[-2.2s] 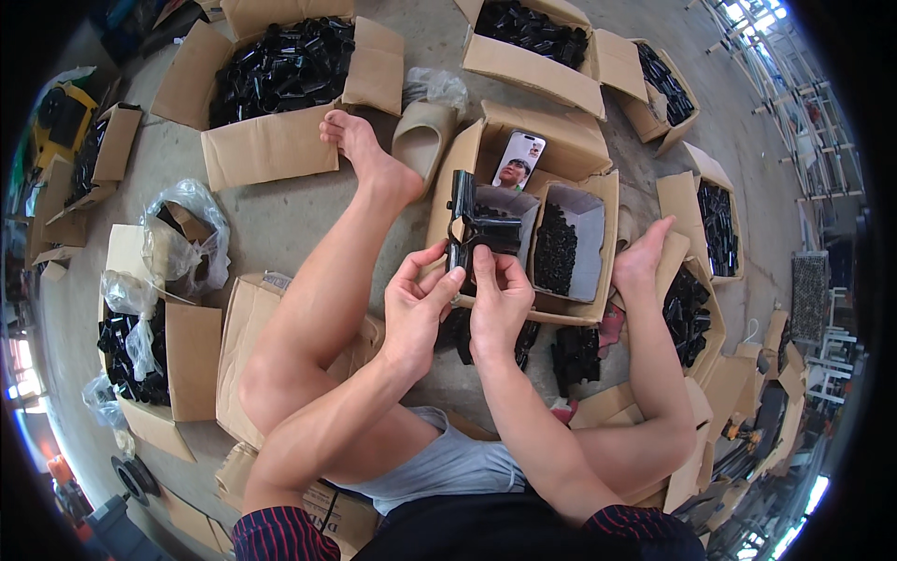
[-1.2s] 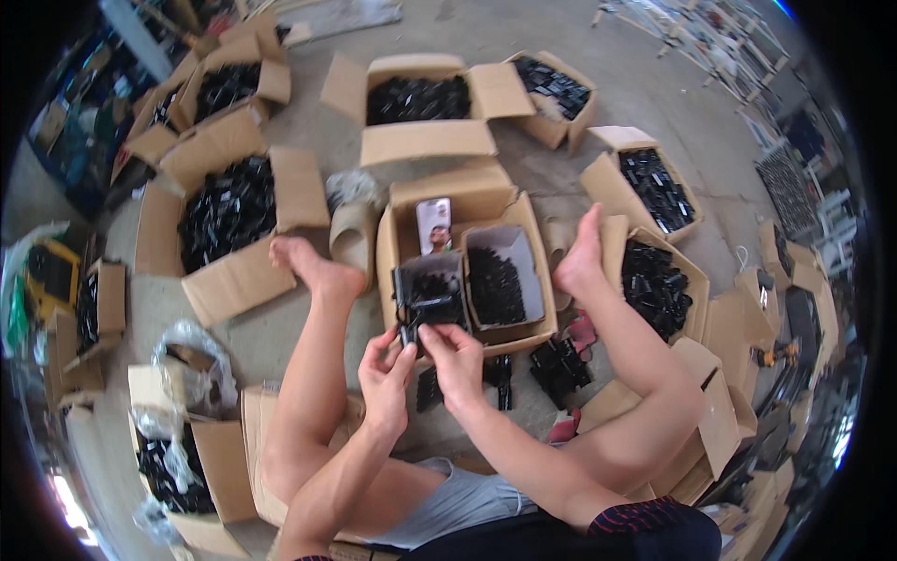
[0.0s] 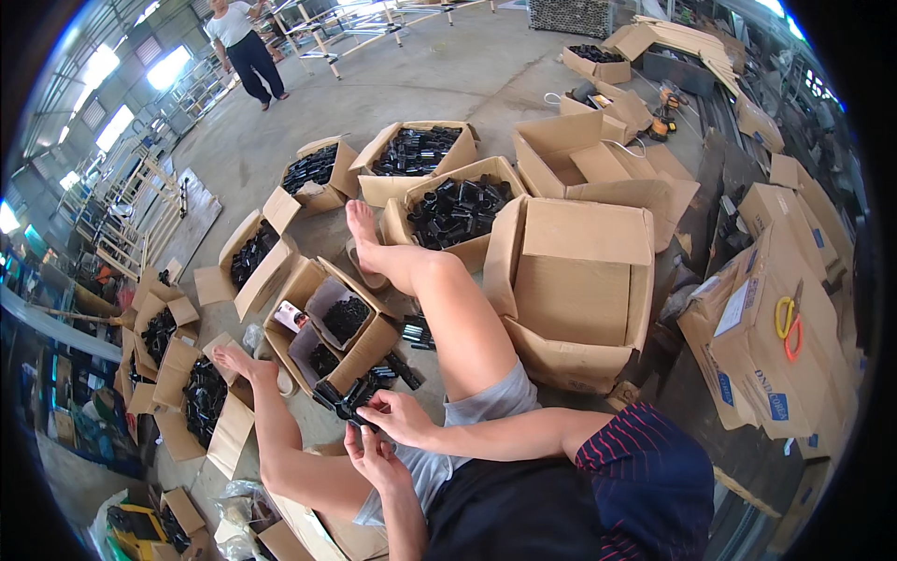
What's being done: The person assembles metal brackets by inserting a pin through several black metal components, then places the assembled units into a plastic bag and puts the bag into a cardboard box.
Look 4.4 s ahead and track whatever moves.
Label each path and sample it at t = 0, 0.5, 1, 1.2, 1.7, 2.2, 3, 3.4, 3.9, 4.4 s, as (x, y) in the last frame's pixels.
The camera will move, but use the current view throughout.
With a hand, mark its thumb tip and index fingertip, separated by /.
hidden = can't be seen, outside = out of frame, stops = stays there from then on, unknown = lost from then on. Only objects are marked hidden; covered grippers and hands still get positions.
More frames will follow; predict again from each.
black T-shaped metal bracket: (348, 403) (358, 358) hidden hidden hidden hidden hidden hidden hidden hidden
crumpled yellowish plastic bag: (267, 545) (267, 545) (267, 545) (267, 545) (267, 545) (267, 545) (282, 560) (253, 549) (241, 544) (241, 544)
left hand: (363, 428)/(353, 422) (369, 388)/(358, 380) (379, 352)/(360, 342) (341, 394)/(333, 390) (290, 521)/(286, 527) (257, 518)/(234, 527) (261, 553)/outside (259, 538)/(226, 546) outside outside
right hand: (362, 412)/(368, 410) (373, 372)/(380, 360) (426, 216)/(408, 232) (376, 276)/(374, 284) (406, 241)/(405, 247) (303, 272)/(306, 260) (297, 259)/(300, 242) (288, 283)/(290, 262) (260, 408)/(249, 381) (347, 557)/(324, 550)

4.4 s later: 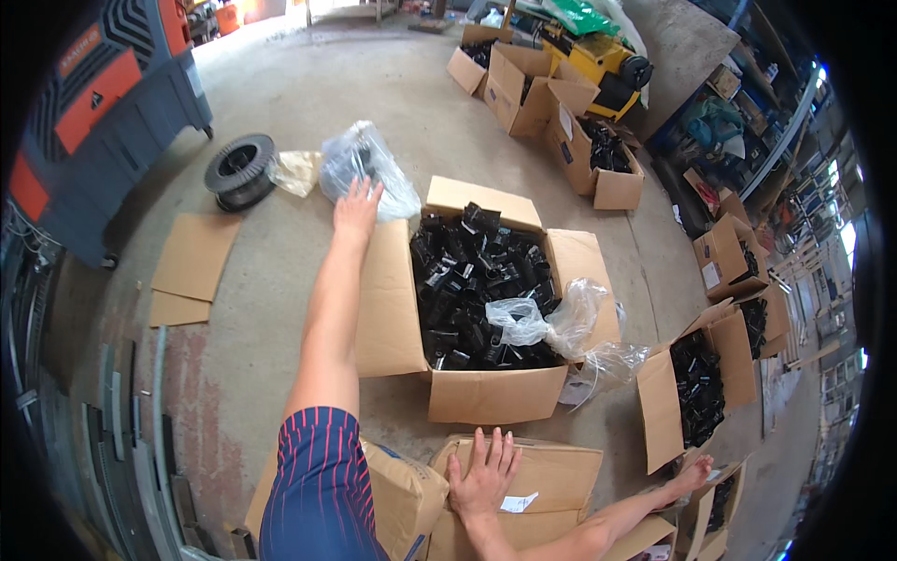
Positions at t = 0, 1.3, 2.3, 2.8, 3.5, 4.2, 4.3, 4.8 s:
large clear plastic bag: (367, 168) (295, 346) (310, 341) (324, 349) (339, 345) (313, 302) (312, 296) (368, 346)
left hand: (366, 207)/(374, 187) (336, 356)/(327, 344) (309, 348)/(274, 314) (352, 394)/(329, 361) (337, 387)/(335, 377) (328, 353)/(321, 343) (328, 347)/(319, 340) (357, 328)/(357, 326)
right hand: (451, 458)/(479, 432) (459, 453)/(484, 429) (459, 451)/(485, 429) (457, 452)/(483, 431) (448, 450)/(474, 428) (495, 490)/(501, 478) (493, 487)/(499, 475) (494, 501)/(496, 486)

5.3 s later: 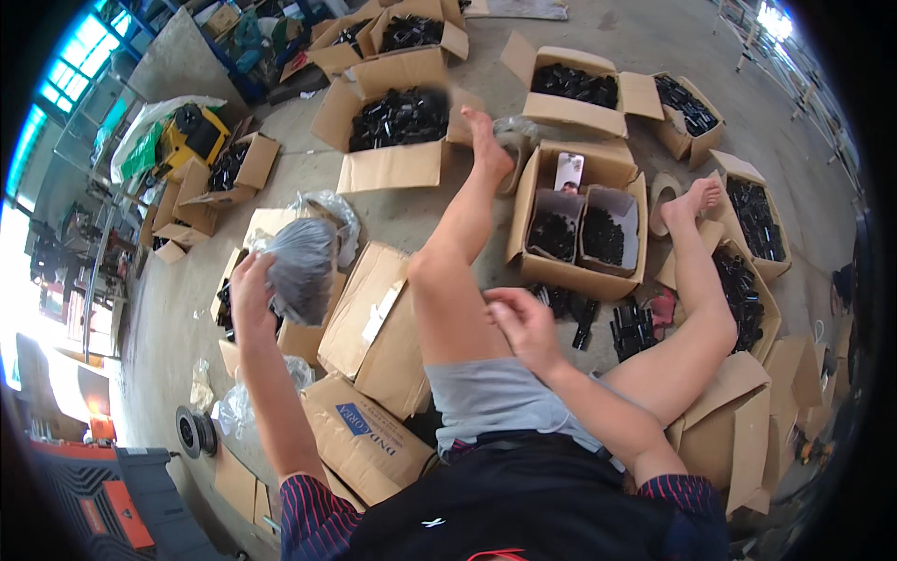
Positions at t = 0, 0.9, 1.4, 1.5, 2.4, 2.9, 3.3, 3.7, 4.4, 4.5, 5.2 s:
clear bag of black screws: (300, 269) (560, 327) (554, 338) (555, 337) (555, 340) (555, 344) (557, 333) (562, 330) (565, 333) (566, 334) (592, 268)
left hand: (265, 255)/(267, 254) (544, 335)/(551, 351) (551, 348)/(558, 365) (554, 348)/(561, 365) (553, 395)/(550, 384) (552, 406)/(556, 394) (549, 392)/(555, 385) (557, 341)/(560, 319) (565, 356)/(557, 343) (561, 358)/(551, 346) (606, 229)/(597, 213)
right hand: (493, 310)/(485, 300) (574, 345)/(574, 347) (556, 373)/(560, 379) (561, 366)/(562, 375) (584, 350)/(587, 351) (576, 366)/(583, 357) (579, 323)/(579, 318) (572, 319)/(571, 314) (607, 327)/(602, 324) (604, 328)/(599, 326) (635, 264)/(588, 247)

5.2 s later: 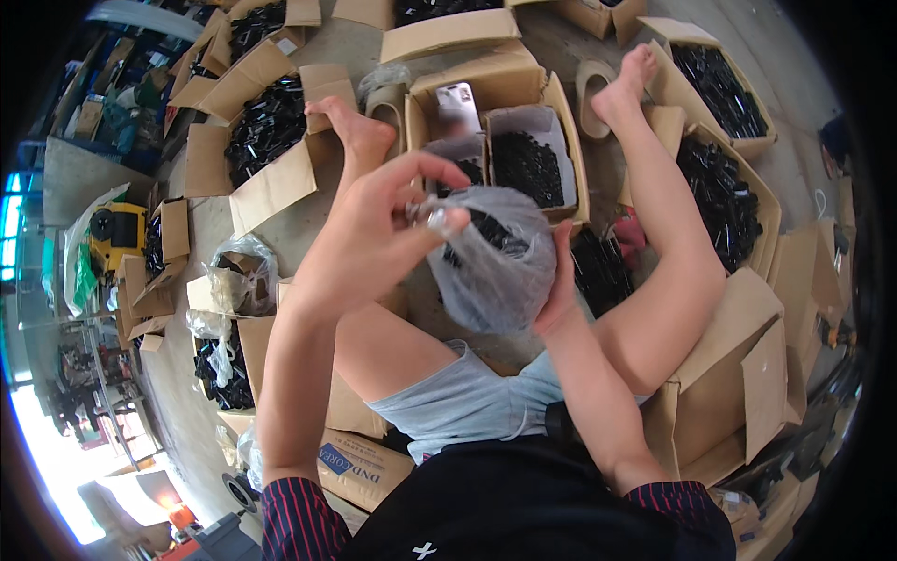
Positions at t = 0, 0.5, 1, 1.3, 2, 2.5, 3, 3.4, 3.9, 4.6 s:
clear bag of black screws: (492, 259) (489, 187) (493, 180) (492, 179) (479, 172) (469, 171) (458, 149) (440, 174) (464, 187) (438, 183)
left hand: (475, 225)/(463, 195) (453, 156)/(445, 146) (469, 169)/(463, 163) (463, 194)/(461, 188) (453, 193)/(451, 181) (466, 214)/(454, 203) (474, 206)/(469, 204) (438, 198)/(428, 191) (462, 161)/(446, 155) (437, 166)/(426, 152)
right hand: (566, 216)/(495, 212) (512, 152)/(501, 159) (502, 146)/(509, 136) (497, 149)/(511, 129) (482, 136)/(493, 112) (474, 140)/(481, 111) (465, 130)/(469, 97) (453, 195)/(459, 170) (483, 222)/(487, 200) (447, 187)/(450, 173)

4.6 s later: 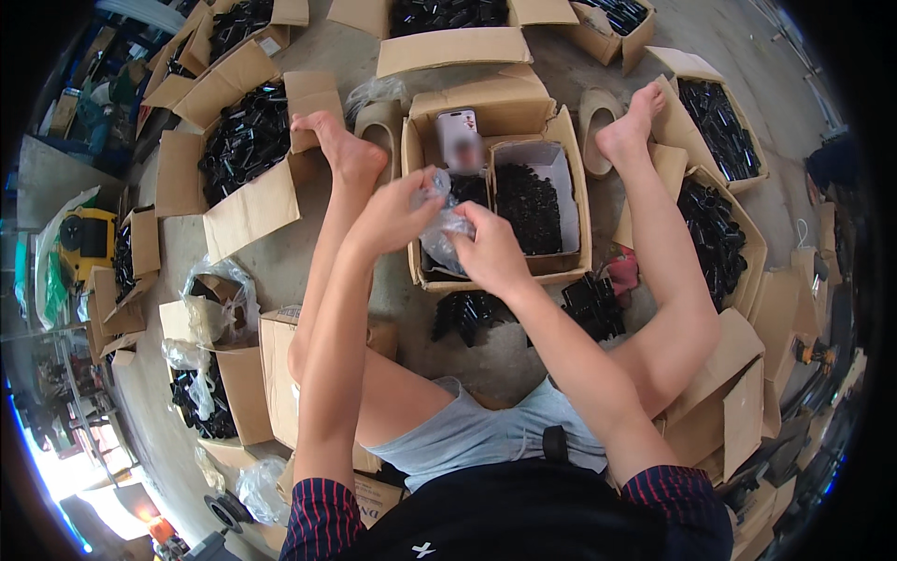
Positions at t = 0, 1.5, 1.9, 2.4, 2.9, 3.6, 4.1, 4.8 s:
clear bag of black screws: (443, 227) (437, 202) (401, 194) (252, 227) (244, 276) (253, 268) stops
small black screw: hidden hidden hidden hidden hidden hidden (446, 214) (407, 278)
left hand: (441, 208)/(428, 189) (416, 182)/(412, 174) (390, 195)/(383, 177) (231, 253)/(229, 240) (262, 281)/(218, 287) (270, 216)/(240, 221) (258, 219)/(237, 220) (263, 220)/(244, 216)
right hand: (451, 231)/(454, 214) (459, 192)/(459, 183) (447, 177)/(447, 163) (623, 233)/(616, 223) (534, 228)/(530, 222) (455, 214)/(458, 210) (453, 208)/(434, 218) (401, 292)/(402, 267)

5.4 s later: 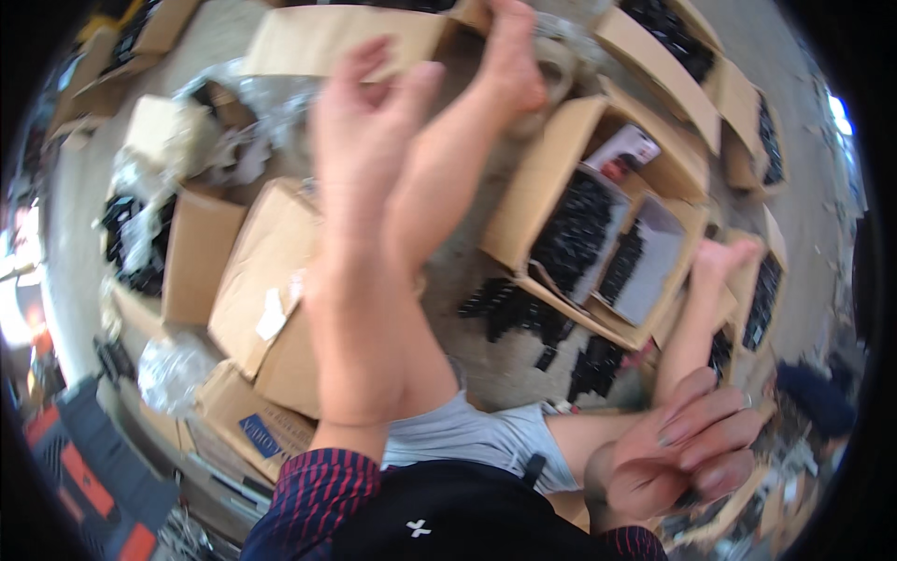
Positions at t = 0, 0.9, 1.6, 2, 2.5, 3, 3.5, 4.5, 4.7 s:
smartphone: (622, 154) (622, 154) (629, 146) (628, 140) (637, 149) (622, 147) (622, 147) (593, 110) (606, 115)
cardboard box with two screw trays: (600, 224) (613, 222) (613, 223) (613, 223) (613, 223) (578, 210) (584, 213) (574, 209) (574, 209)
left hand: (430, 68)/(389, 43) (590, 151)/(594, 137) (642, 163)/(635, 104) (643, 151)/(632, 104) (656, 166)/(647, 127) (573, 147)/(564, 135) (581, 145)/(573, 134) (615, 148)/(563, 98) (627, 150)/(576, 93)
right hand: (677, 462)/(700, 444) (623, 348)/(624, 343) (605, 341)/(606, 333) (606, 343)/(605, 333) (595, 345)/(595, 333) (595, 349)/(596, 335) (591, 355)/(591, 341) (553, 363)/(555, 346) (540, 360)/(542, 350)

